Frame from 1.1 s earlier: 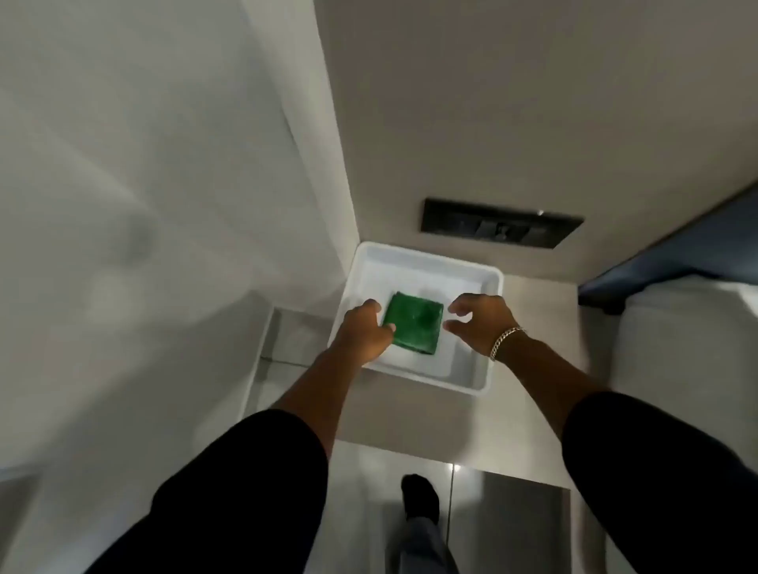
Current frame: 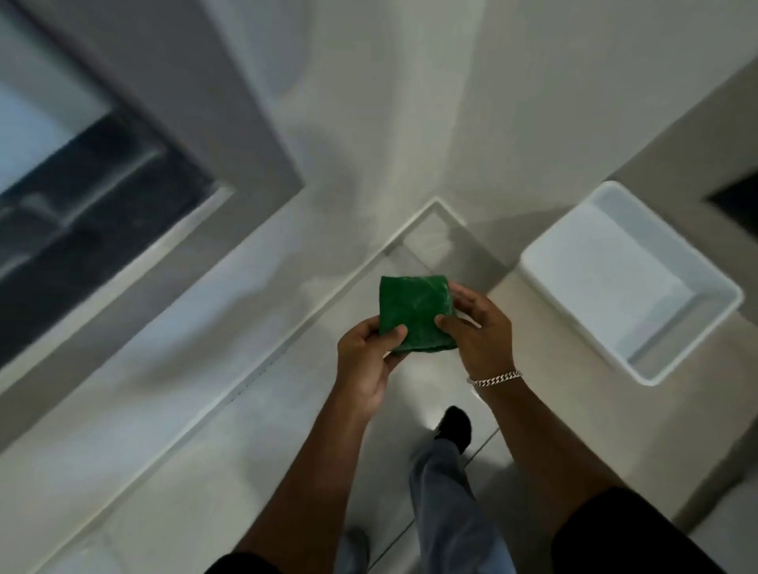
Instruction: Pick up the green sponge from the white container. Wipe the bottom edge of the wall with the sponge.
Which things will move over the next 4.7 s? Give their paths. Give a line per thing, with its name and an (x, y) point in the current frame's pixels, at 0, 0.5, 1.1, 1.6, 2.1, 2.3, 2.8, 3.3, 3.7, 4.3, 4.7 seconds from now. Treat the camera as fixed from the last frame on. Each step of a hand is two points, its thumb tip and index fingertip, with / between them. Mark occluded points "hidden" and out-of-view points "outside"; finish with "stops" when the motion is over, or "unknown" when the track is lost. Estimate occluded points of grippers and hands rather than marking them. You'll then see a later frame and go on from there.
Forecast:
green sponge: (416, 312) (279, 409) (273, 393) (277, 375) (287, 367) (271, 379) (276, 378) (279, 373) (262, 392) (274, 381) (254, 397)
left hand: (403, 333)/(402, 322) (277, 429)/(273, 424) (241, 442)/(224, 433) (239, 441)/(216, 425) (239, 442)/(215, 426) (238, 443)/(216, 426) (235, 446)/(213, 427) (238, 448)/(222, 429) stops
right hand: (438, 324)/(445, 290) (292, 407)/(283, 390) (262, 412)/(263, 391) (266, 391)/(265, 371) (273, 381)/(275, 363) (267, 393)/(263, 376) (264, 402)/(266, 371) (263, 394)/(271, 367) (254, 412)/(249, 388) (270, 400)/(263, 378) (242, 419)/(241, 393)

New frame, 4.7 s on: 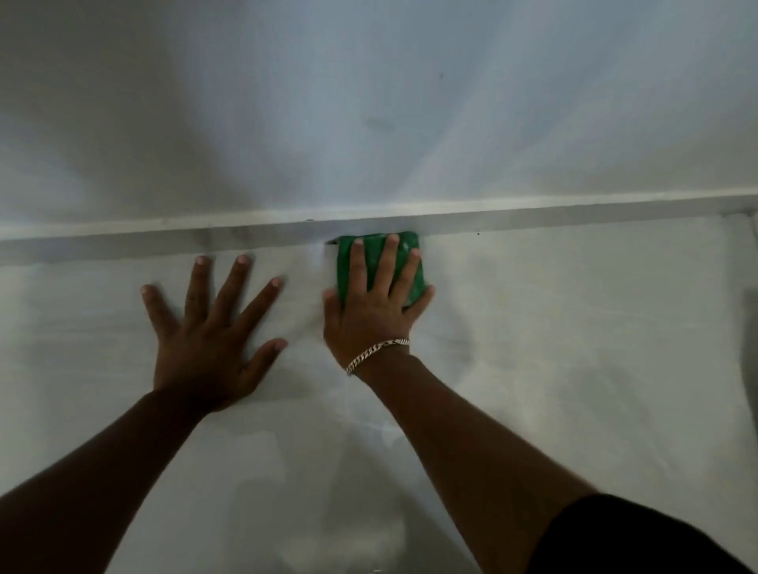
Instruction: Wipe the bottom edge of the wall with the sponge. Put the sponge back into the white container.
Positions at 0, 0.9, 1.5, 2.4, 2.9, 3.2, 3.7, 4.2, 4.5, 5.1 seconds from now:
green sponge: (379, 269) (397, 267) (394, 260) (329, 257) (518, 244) (338, 256) (374, 255) (455, 248) (339, 256) outside
left hand: (282, 343)/(274, 282) (272, 348)/(263, 283) (273, 348)/(264, 284) (272, 349)/(264, 285) (274, 349)/(264, 284) (272, 349)/(264, 284) (272, 349)/(263, 286) (272, 344)/(263, 282) (277, 312)/(260, 272) outside
right hand: (334, 292)/(364, 243) (343, 271)/(379, 242) (371, 274)/(383, 250) (316, 286)/(323, 252) (501, 260)/(518, 240) (315, 280)/(319, 250) (358, 283)/(372, 252) (445, 270)/(458, 240) (319, 290)/(321, 243) outside

